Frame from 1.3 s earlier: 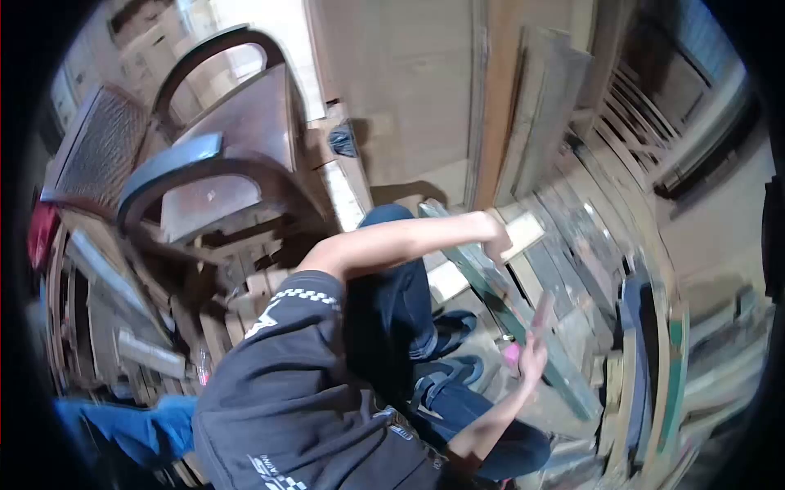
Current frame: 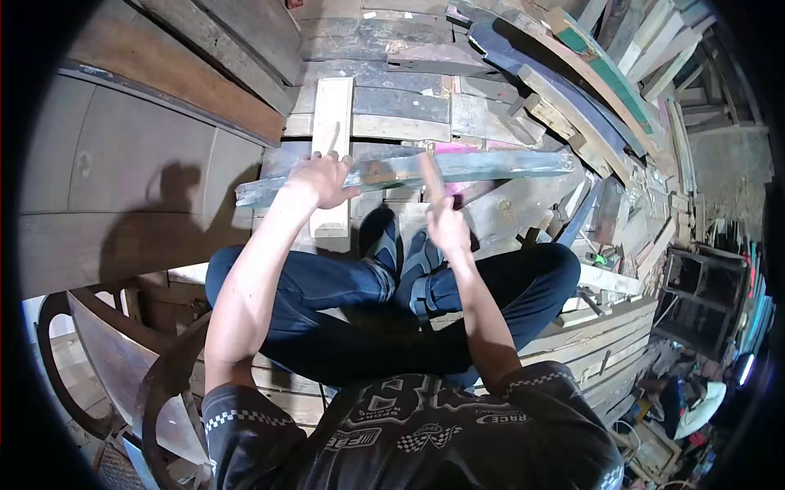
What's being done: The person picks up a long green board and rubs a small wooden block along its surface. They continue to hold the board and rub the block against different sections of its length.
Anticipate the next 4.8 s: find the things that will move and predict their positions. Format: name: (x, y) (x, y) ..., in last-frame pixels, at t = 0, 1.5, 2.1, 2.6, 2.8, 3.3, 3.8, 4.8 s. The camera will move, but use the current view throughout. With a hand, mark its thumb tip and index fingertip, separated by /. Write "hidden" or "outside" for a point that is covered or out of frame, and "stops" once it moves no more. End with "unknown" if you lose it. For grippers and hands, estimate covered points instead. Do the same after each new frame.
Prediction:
long green board: (407, 169) (418, 169) (423, 170) stops
small wooden block (brush): (433, 180) (505, 169) (457, 182) (523, 154) (504, 163) (528, 160) (543, 156) (528, 158)
left hand: (355, 190)/(341, 163) (373, 152)/(365, 156) stops
right hand: (430, 212)/(446, 204) (489, 190)/(502, 194) (468, 212)/(479, 201) (521, 175)/(527, 176) (517, 187)/(524, 182) (533, 176)/(538, 172) (545, 159)/(552, 156) (541, 173)/(546, 161)

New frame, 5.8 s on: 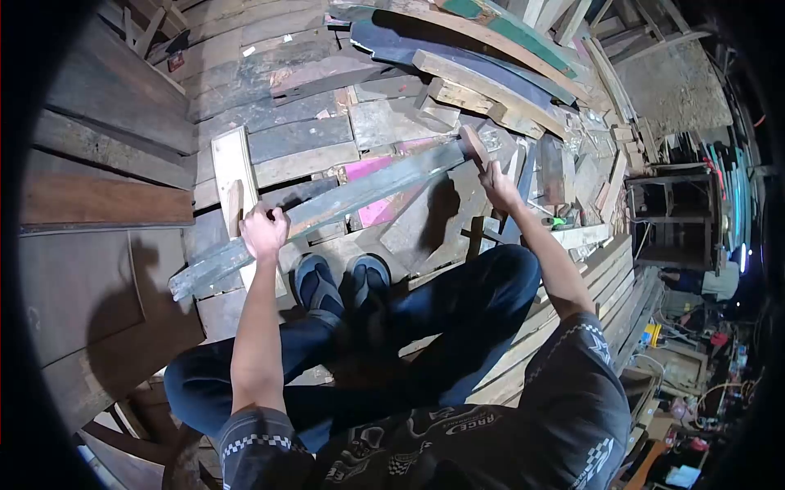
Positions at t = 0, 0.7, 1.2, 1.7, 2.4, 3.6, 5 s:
small wooden block (brush): (475, 149) (458, 168) (477, 149) (453, 175) (481, 153) (484, 155) (453, 172)
right hand: (480, 176)/(489, 167) (472, 196)/(482, 185) (480, 177)/(489, 167) (470, 197)/(478, 187) (486, 180)/(496, 172) (481, 191)/(487, 183) (469, 195)/(478, 191)

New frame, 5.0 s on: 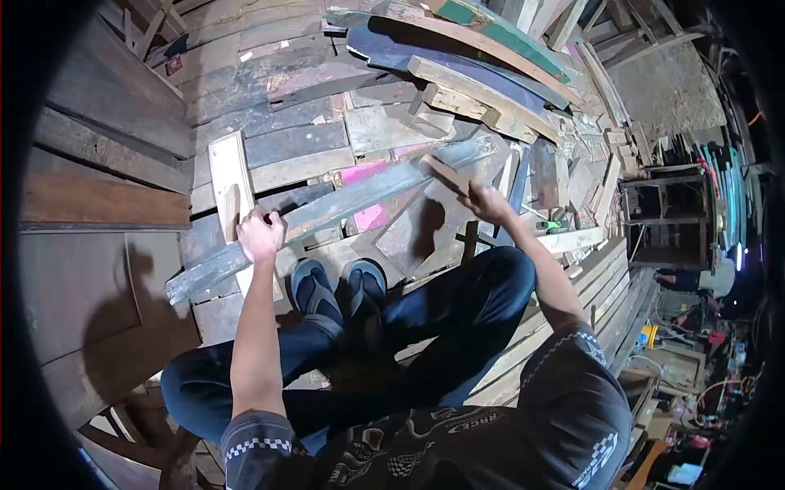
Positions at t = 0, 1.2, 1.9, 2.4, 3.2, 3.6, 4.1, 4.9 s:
small wooden block (brush): (448, 176) (447, 182) (454, 168) (438, 187) (479, 162) (457, 174) (478, 161) (425, 151)
right hand: (464, 199)/(472, 195) (462, 205)/(473, 197) (463, 191)/(477, 184) (455, 210)/(463, 198) (479, 183)/(491, 185) (469, 199)/(479, 192) (478, 186)/(492, 185) (443, 181)/(447, 171)

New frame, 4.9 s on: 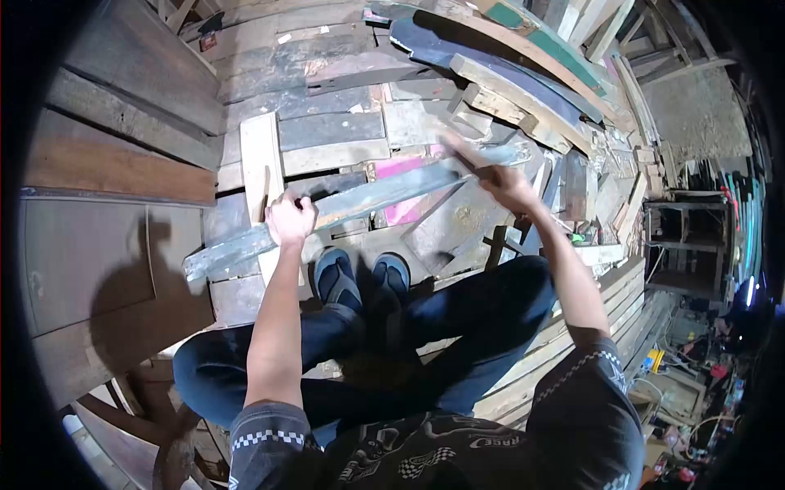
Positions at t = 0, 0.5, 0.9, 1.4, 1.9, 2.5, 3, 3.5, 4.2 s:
small wooden block (brush): (466, 152) (451, 174) (454, 178) (479, 162) (445, 178) (405, 196) (425, 184) (409, 198) (409, 198)
right hand: (481, 183)/(486, 174) (446, 200)/(466, 169) (453, 205)/(465, 174) (469, 182)/(487, 154) (433, 206)/(451, 174) (411, 227)/(419, 190) (426, 215)/(441, 181) (414, 229)/(424, 194) (409, 234)/(423, 197)

